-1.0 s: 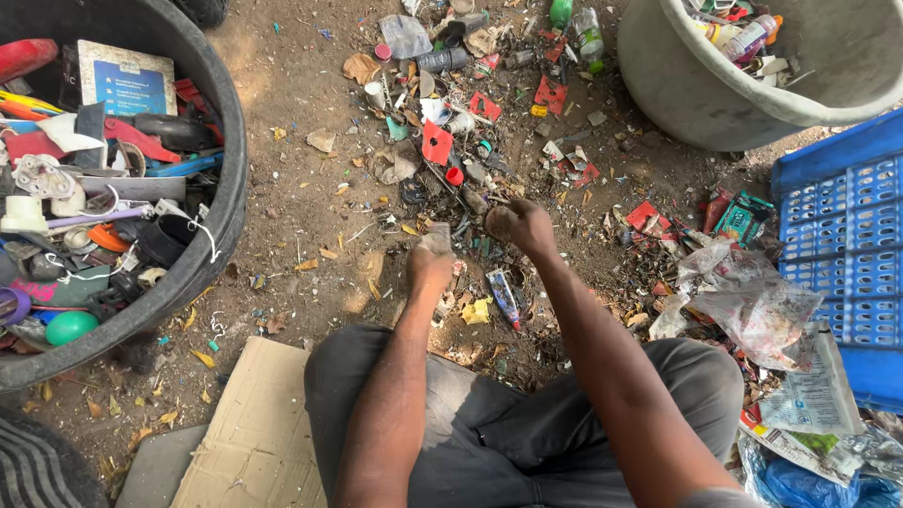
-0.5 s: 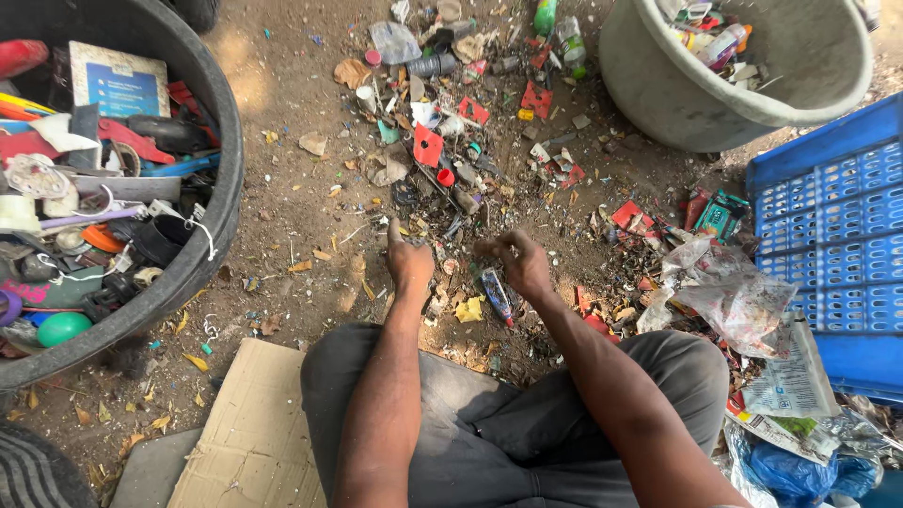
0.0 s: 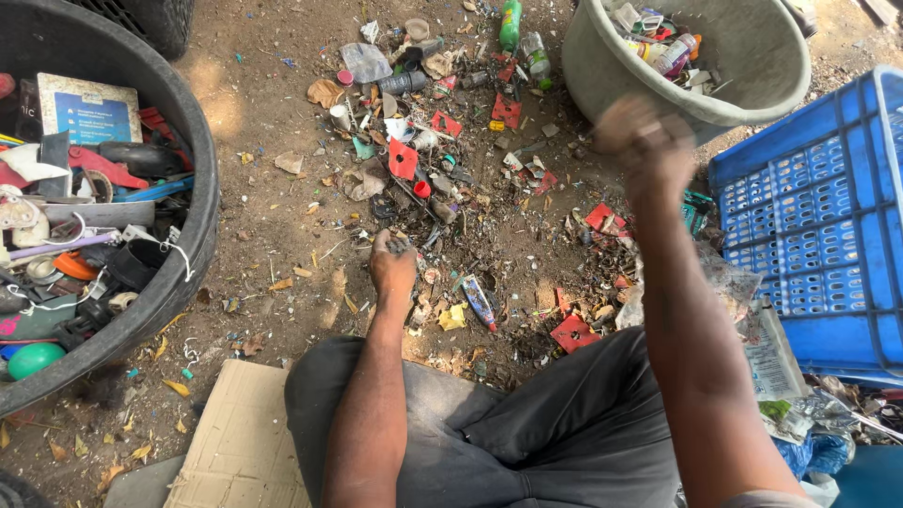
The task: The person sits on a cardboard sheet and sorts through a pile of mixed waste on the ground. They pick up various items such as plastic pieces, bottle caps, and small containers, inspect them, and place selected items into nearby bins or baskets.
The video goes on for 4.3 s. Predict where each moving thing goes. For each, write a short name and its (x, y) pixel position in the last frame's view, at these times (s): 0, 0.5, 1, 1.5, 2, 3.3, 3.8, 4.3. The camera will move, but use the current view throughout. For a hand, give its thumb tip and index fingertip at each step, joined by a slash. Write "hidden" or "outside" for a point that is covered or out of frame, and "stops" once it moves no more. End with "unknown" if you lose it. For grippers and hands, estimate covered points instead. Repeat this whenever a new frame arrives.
blue toothpaste tube with red cap: (478, 302) (478, 302) (478, 302) (478, 302) (478, 302) (478, 302) (475, 296) (594, 260)
left hand: (411, 254)/(383, 232) (412, 251)/(392, 237) (418, 251)/(400, 239) (408, 242)/(392, 238) (362, 230)/(376, 236) (369, 226)/(393, 227) (375, 226)/(398, 229) (381, 229)/(402, 232)
right hand: (632, 139)/(627, 131) (483, 256)/(481, 254) (499, 226)/(499, 220) (495, 236)/(488, 239) (449, 269)/(446, 269) (546, 196)/(537, 194) (476, 308)/(499, 316) (492, 284)/(488, 273)

